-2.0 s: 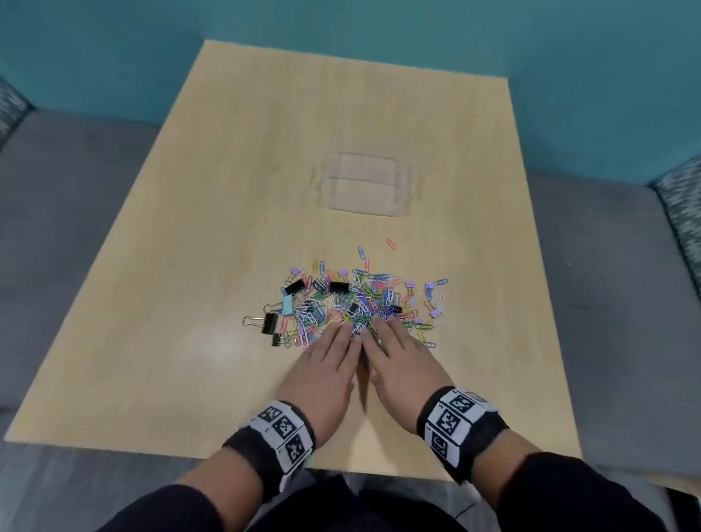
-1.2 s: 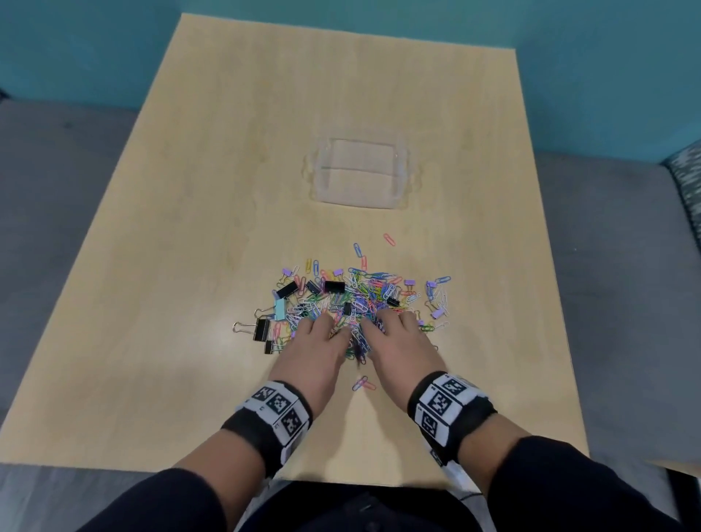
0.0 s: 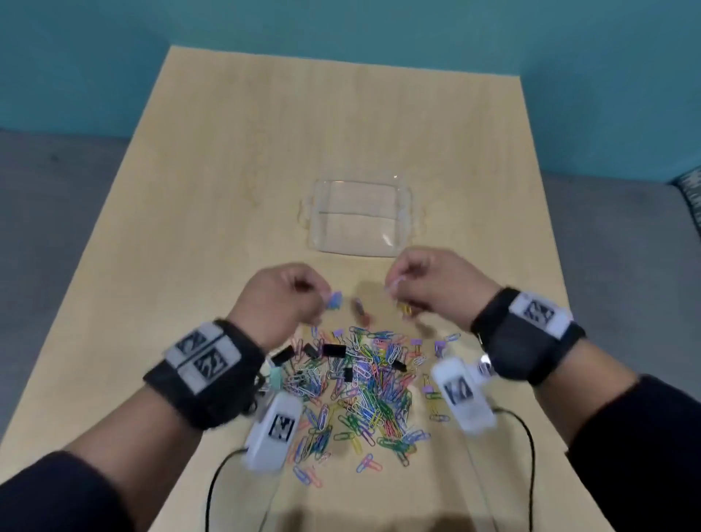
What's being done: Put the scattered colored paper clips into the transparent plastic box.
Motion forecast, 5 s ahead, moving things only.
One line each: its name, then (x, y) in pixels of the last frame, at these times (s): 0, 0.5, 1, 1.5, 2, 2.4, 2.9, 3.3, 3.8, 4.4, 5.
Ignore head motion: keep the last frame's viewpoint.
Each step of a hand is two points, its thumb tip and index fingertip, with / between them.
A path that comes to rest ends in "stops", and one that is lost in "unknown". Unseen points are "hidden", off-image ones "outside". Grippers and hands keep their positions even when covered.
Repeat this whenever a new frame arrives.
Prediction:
pile of colored paper clips: (361, 395) (361, 395) (361, 395) (353, 378) (359, 377) (357, 383) (365, 402) stops
left hand: (328, 301)/(326, 299) (320, 242)/(324, 229) (331, 486)/(331, 481) (345, 441)/(350, 386) (319, 430)/(339, 419) (318, 424)/(329, 431) (333, 359)/(333, 355) (350, 208)/(354, 205) (314, 415)/(326, 394) (329, 493)/(325, 438) (325, 513)/(322, 456)
right hand: (397, 294)/(395, 291) (393, 232)/(389, 217) (398, 485)/(396, 477) (371, 434)/(359, 383) (402, 431)/(376, 412) (405, 427)/(384, 424) (395, 356)/(396, 356) (381, 211)/(381, 210) (472, 358)/(456, 332) (474, 415)/(468, 366) (447, 485)/(441, 433)

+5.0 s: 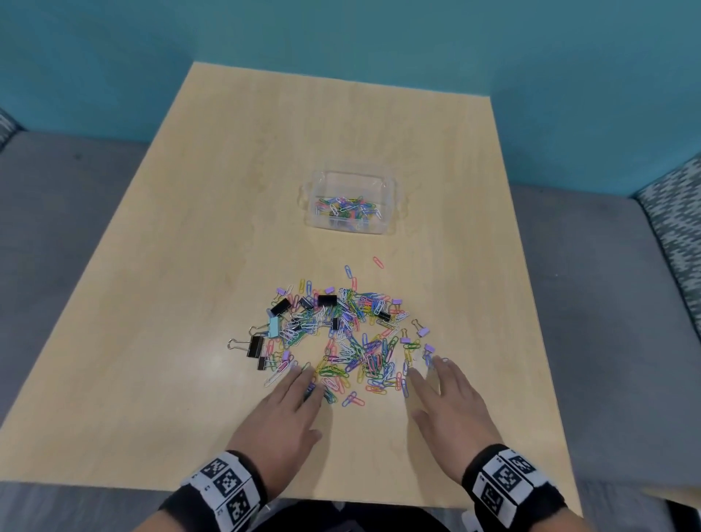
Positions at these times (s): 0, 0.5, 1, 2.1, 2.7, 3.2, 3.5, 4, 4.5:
pile of colored paper clips: (350, 343) (349, 342) (348, 320) (353, 318) (353, 313) (353, 313) (353, 313) (350, 330) (352, 313)
left hand: (314, 436)/(313, 396) (323, 433)/(324, 391) (340, 375)/(347, 332) (321, 366)/(340, 355) (333, 278)/(331, 274) (332, 186)/(337, 176) (314, 329)/(315, 329) (333, 391)/(337, 353) (335, 354)/(344, 346)
right hand: (421, 419)/(417, 377) (393, 428)/(391, 384) (356, 382)/(355, 338) (378, 340)/(376, 342) (371, 284)/(369, 275) (370, 182)/(365, 175) (398, 332)/(401, 336) (377, 381)/(374, 353) (378, 364)/(360, 347)

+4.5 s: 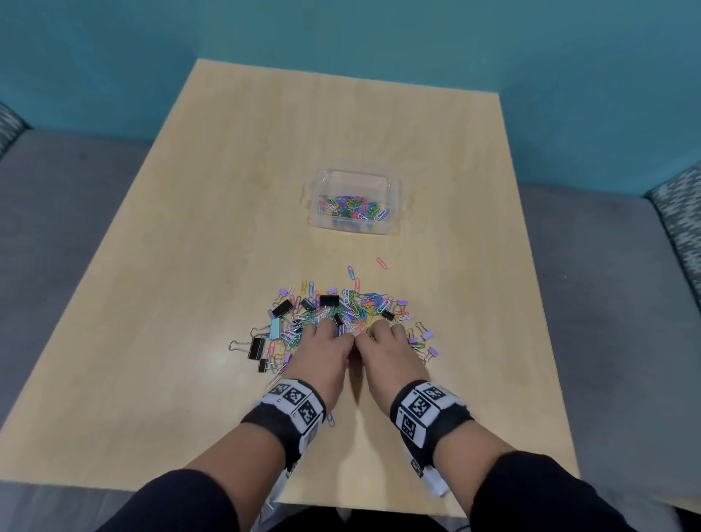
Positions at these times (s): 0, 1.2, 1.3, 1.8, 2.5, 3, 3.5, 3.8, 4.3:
pile of colored paper clips: (355, 315) (354, 335) (354, 335) (354, 335) (354, 335) (353, 310) (354, 321) stops
left hand: (337, 357)/(347, 348) (347, 282)/(338, 284) (342, 235)/(333, 239) (328, 209)/(334, 197) (329, 391)/(327, 365) (336, 351)/(347, 340) (324, 369)/(331, 367) (337, 352)/(337, 359) (341, 191)/(340, 195)
right hand: (381, 368)/(362, 350) (376, 290)/(375, 286) (380, 241)/(380, 235) (389, 199)/(382, 195) (381, 381)/(381, 363) (373, 355)/(357, 333) (385, 358)/(374, 355) (377, 354)/(378, 358) (378, 197)/(378, 197)

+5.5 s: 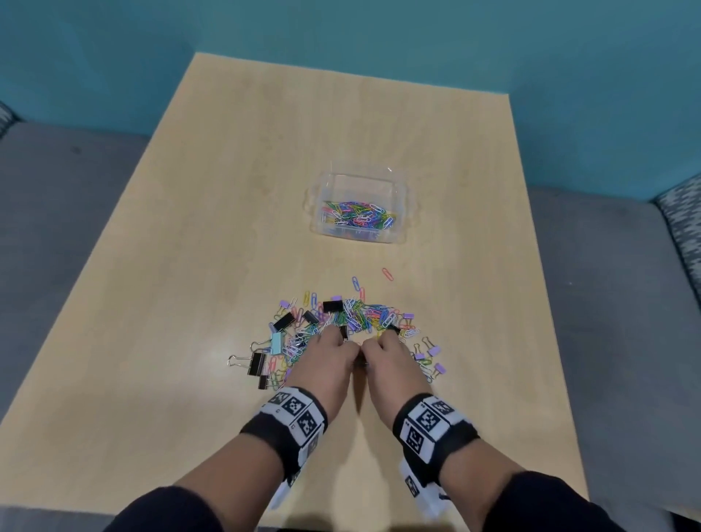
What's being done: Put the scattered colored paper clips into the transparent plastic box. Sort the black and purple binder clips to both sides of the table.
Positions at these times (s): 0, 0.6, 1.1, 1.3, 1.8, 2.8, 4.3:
large black binder clip: (257, 363) (257, 363) (257, 363) (257, 363) (257, 363) (257, 363) (226, 368)
purple binder clip: (434, 351) (434, 351) (434, 351) (434, 351) (434, 351) (450, 340) (462, 341)
pile of colored paper clips: (355, 324) (350, 350) stops
left hand: (340, 367)/(349, 363) (345, 372)/(343, 373) (349, 283)/(347, 283) (349, 207)/(347, 209) (294, 267)/(294, 251) (230, 438)/(235, 413) (238, 455)/(252, 403)
right hand: (381, 374)/(366, 364) (379, 374)/(381, 380) (387, 291)/(385, 291) (382, 214)/(382, 212) (435, 286)/(425, 270) (467, 380)/(453, 334) (460, 416)/(435, 368)

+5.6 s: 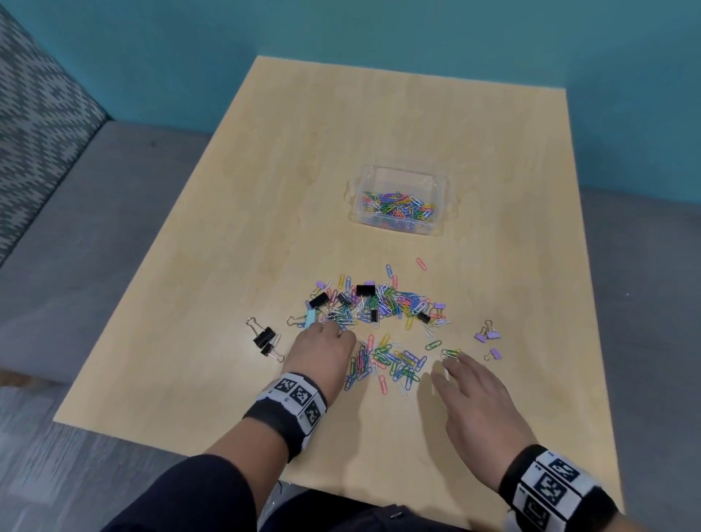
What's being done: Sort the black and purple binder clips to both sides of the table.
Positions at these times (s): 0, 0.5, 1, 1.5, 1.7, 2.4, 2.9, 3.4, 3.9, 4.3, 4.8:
light blue binder clip: (310, 318) (310, 318) (310, 318) (310, 318) (310, 318) (310, 318) (316, 318) (278, 307) stops
small black binder clip: (423, 317) (423, 317) (423, 317) (423, 317) (423, 317) (423, 317) (423, 317) (423, 317) (423, 317) (423, 317) (438, 318)
left hand: (315, 386)/(331, 368) (314, 359)/(322, 353) (289, 354)/(296, 351) (324, 390)/(333, 368) (336, 382)/(336, 358) (339, 375)/(333, 348) (312, 330)/(312, 310) (281, 315)/(274, 302) (350, 396)/(328, 367) (364, 413)/(355, 372) (356, 411)/(346, 373)
right hand: (467, 429)/(439, 382) (436, 391)/(417, 359) (441, 380)/(434, 346) (430, 378)/(430, 345) (426, 376)/(426, 343) (410, 399)/(407, 364) (414, 400)/(407, 364) (424, 401)/(420, 361) (407, 403)/(407, 360) (401, 378)/(401, 345) (443, 339)/(446, 326)

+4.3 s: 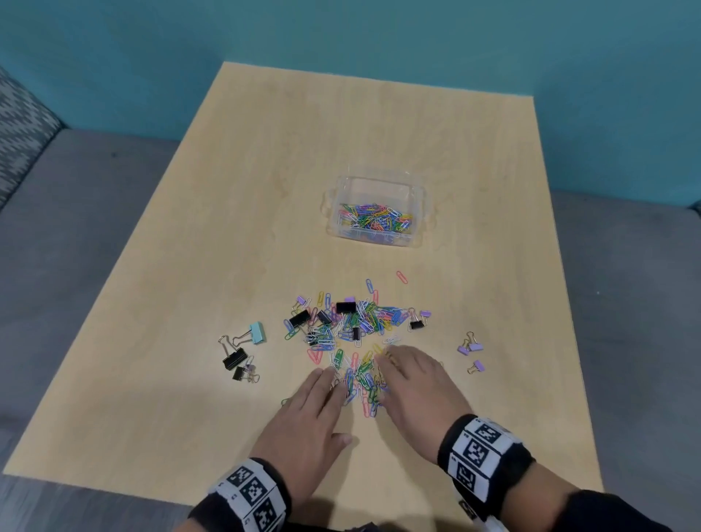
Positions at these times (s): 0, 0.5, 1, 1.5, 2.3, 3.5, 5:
medium black binder clip: (300, 318) (300, 318) (300, 318) (300, 318) (300, 318) (311, 326) (248, 346)
small black binder clip: (416, 325) (421, 332) hidden hidden (456, 345) stops
left hand: (349, 439)/(338, 394) (340, 437)/(329, 396) (340, 434)/(332, 392) (340, 418)/(331, 381) (350, 407)/(339, 369) (317, 325)/(302, 327) (302, 362)/(305, 357)
right hand: (386, 399)/(384, 364) (426, 355)/(429, 340) (449, 334)/(451, 329) (453, 368)/(440, 337) (408, 362)/(401, 325) (416, 420)/(403, 380) (417, 413)/(398, 376)

